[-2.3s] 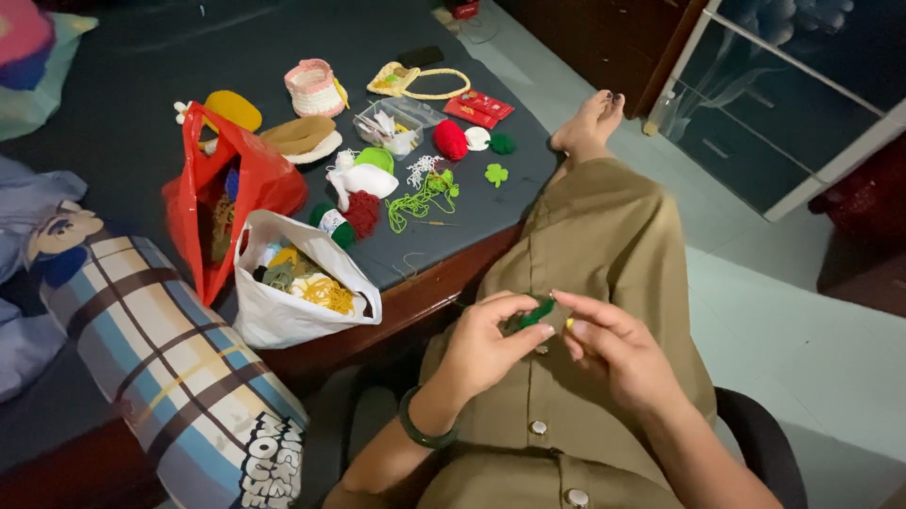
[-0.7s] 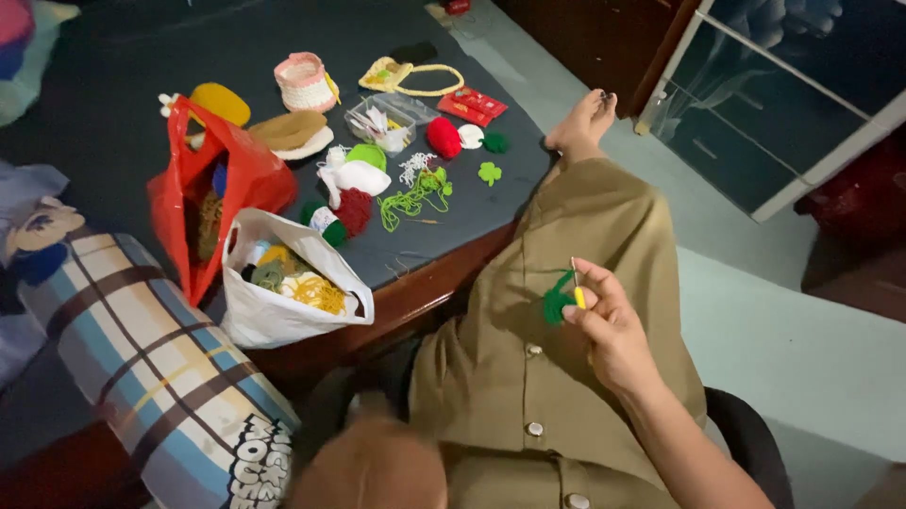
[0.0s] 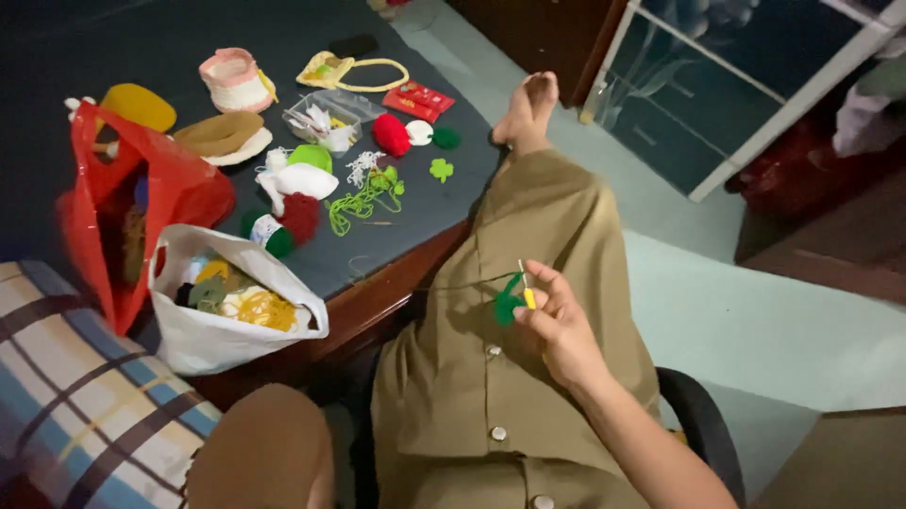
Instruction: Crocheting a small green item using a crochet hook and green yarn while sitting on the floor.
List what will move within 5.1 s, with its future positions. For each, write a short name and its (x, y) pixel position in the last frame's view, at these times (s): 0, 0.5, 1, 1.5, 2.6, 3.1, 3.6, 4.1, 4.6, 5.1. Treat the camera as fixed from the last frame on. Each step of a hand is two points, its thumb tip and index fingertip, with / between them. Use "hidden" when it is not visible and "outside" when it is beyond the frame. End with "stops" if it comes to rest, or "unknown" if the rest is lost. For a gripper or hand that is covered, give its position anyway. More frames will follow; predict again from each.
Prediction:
small dark green crochet piece: (507, 303) (499, 309) (523, 341) (507, 331) (510, 344) (506, 338) (477, 337) (491, 328) stops
yellow-handled crochet hook: (529, 296) (522, 299) (548, 325) (537, 320) (532, 323) (532, 325) hidden hidden hidden hidden
right hand: (517, 312)/(528, 260) (510, 320)/(525, 254) (532, 351)/(540, 273) (535, 335)/(536, 282) (539, 335)/(526, 302) (539, 334)/(520, 307) (552, 354)/(513, 323) (555, 356)/(514, 321) (558, 360)/(515, 324) (563, 362)/(520, 327)

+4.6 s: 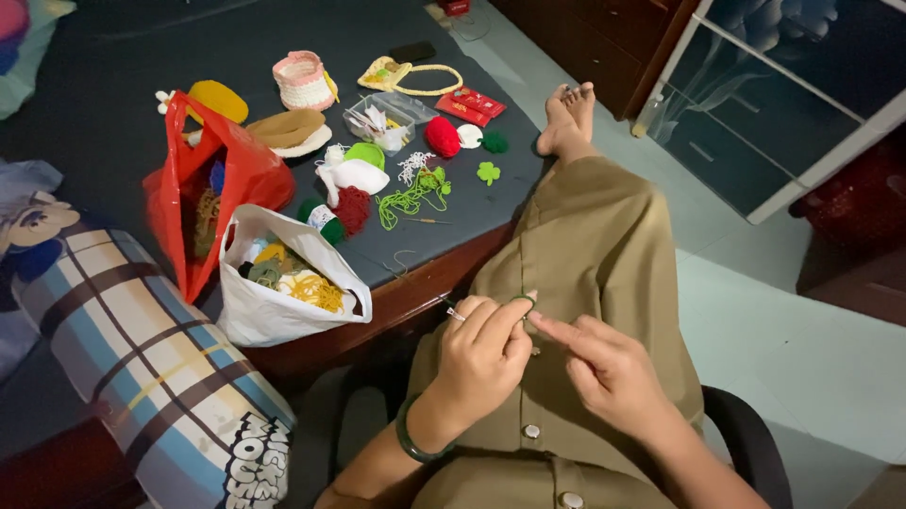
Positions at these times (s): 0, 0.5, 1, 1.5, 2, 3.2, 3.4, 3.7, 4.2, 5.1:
small dark green crochet piece: (516, 325) (517, 327) (519, 328) (511, 330) (514, 327) (496, 322) (495, 320) (504, 330) (502, 334) hidden
left hand: (512, 319)/(532, 298) (520, 326)/(539, 303) (527, 320)/(536, 295) (524, 319)/(527, 298) (529, 316)/(529, 297) (513, 321)/(514, 281) (514, 321)/(514, 285) (522, 331)/(526, 293) (520, 332)/(524, 300) (530, 324)/(544, 306)
right hand: (578, 361)/(537, 321) (582, 363)/(541, 325) (573, 356)/(543, 314) (569, 358)/(541, 314) (566, 350)/(547, 316) (573, 354)/(539, 311) (568, 353)/(538, 320) (565, 348)/(540, 312) (582, 362)/(544, 327) (577, 361)/(549, 326)

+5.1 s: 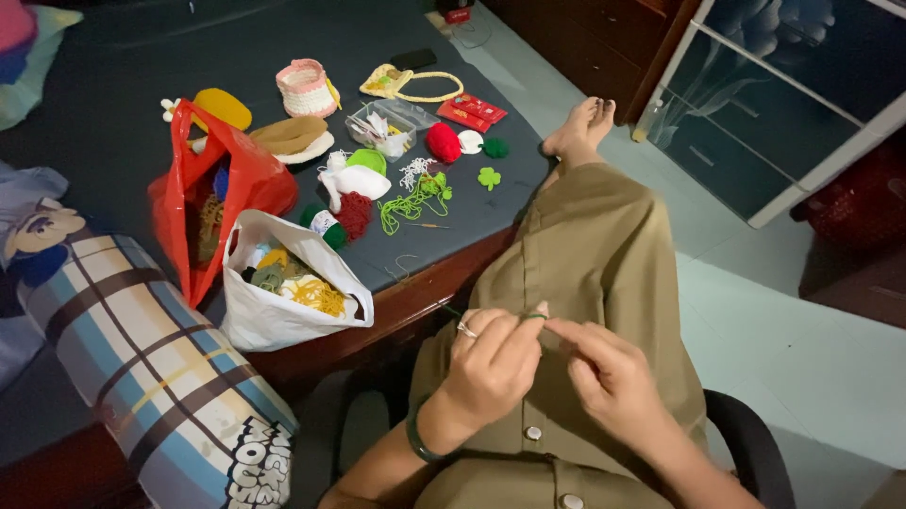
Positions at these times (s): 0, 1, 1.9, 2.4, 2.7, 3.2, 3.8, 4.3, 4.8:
small dark green crochet piece: hidden (498, 325) (514, 331) (524, 334) (519, 328) (505, 331) (502, 333) (520, 326) (510, 329)
left hand: (530, 326)/(544, 308) (520, 327)/(518, 294) (536, 324)/(545, 311) (536, 323)/(534, 307) (536, 332)/(525, 291) (524, 332)/(517, 284) (526, 332)/(515, 286) (533, 328)/(532, 310) (528, 330)/(511, 286)
right hand: (577, 363)/(549, 328) (569, 356)/(545, 325) (565, 351)/(549, 319) (563, 350)/(552, 318) (564, 344)/(558, 319) (562, 353)/(546, 319) stops

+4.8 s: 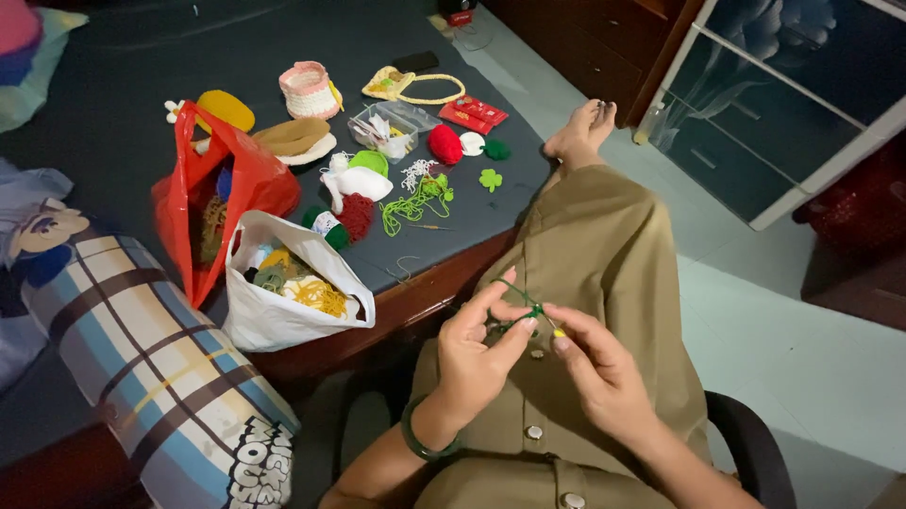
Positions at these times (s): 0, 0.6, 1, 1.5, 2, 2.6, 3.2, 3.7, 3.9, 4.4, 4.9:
small dark green crochet piece: (510, 327) (497, 334) (502, 336) (504, 345) (507, 335) (512, 323) (509, 329) (508, 339) (510, 334) (515, 323) (509, 324)
left hand: (528, 328)/(512, 284) (519, 329)/(505, 296) (520, 334)/(516, 314) (519, 335)/(518, 317) (539, 331)/(551, 323) (522, 320)/(516, 280) (523, 331)/(505, 270) (519, 330)/(521, 299) (530, 332)/(550, 308) (525, 322)/(517, 277) (530, 319)/(538, 289)
right hand: (560, 349)/(547, 312) (557, 360)/(538, 325) (557, 363)/(539, 329) (559, 364)/(537, 331) (565, 364)/(545, 342) (565, 355)/(543, 319) (565, 354)/(543, 325) (568, 361)/(545, 330) (568, 360)/(547, 329) (561, 350)/(543, 320) (563, 347)/(551, 322)

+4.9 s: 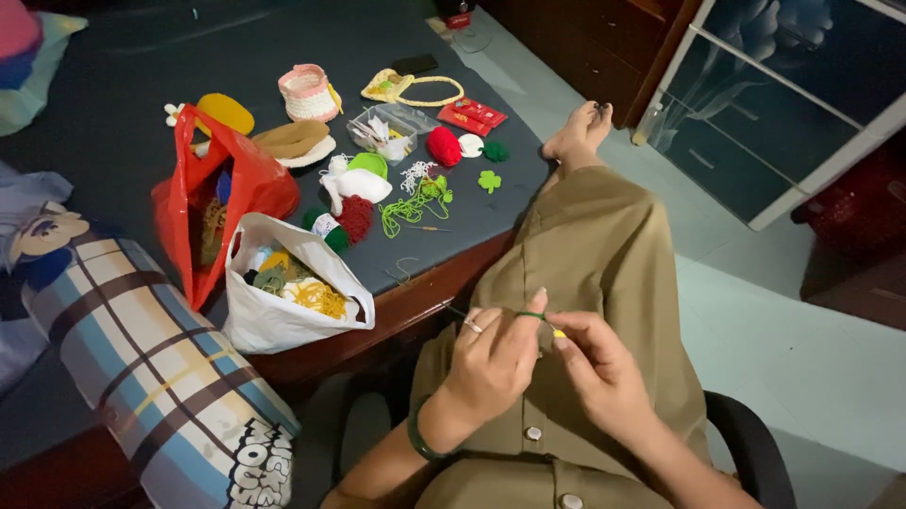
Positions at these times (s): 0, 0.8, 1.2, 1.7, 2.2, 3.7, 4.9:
small dark green crochet piece: (508, 325) (500, 326) (494, 332) (503, 332) (500, 335) (522, 339) (492, 322)
left hand: (529, 321)/(537, 290) (519, 330)/(490, 262) (515, 331)/(495, 262) (522, 336)/(510, 270) (519, 335)/(505, 278) (527, 322)/(530, 300) (515, 329)/(500, 263)

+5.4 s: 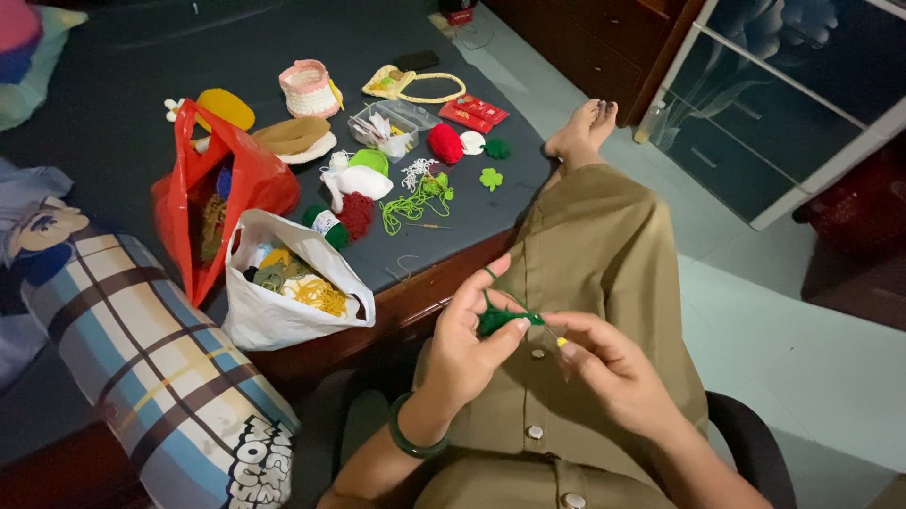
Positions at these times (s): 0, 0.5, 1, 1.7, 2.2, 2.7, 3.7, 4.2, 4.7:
small dark green crochet piece: (500, 321) (503, 327) (501, 337) (511, 336) (519, 335) (517, 334) (508, 329) (507, 337) hidden
left hand: (520, 329)/(505, 263) (521, 333)/(510, 269) (520, 334)/(514, 280) (530, 332)/(548, 300) (531, 317)/(520, 290) (528, 343)/(513, 268) (526, 336)/(510, 269) (522, 338)/(513, 280) (529, 328)/(538, 302)
right hand: (569, 353)/(546, 322) (568, 354)/(545, 320) (577, 367)/(543, 331) (578, 374)/(551, 336) (570, 357)/(554, 324) (573, 357)/(551, 326) (573, 356)/(551, 324) (582, 371)/(547, 332) (580, 369)/(550, 332)

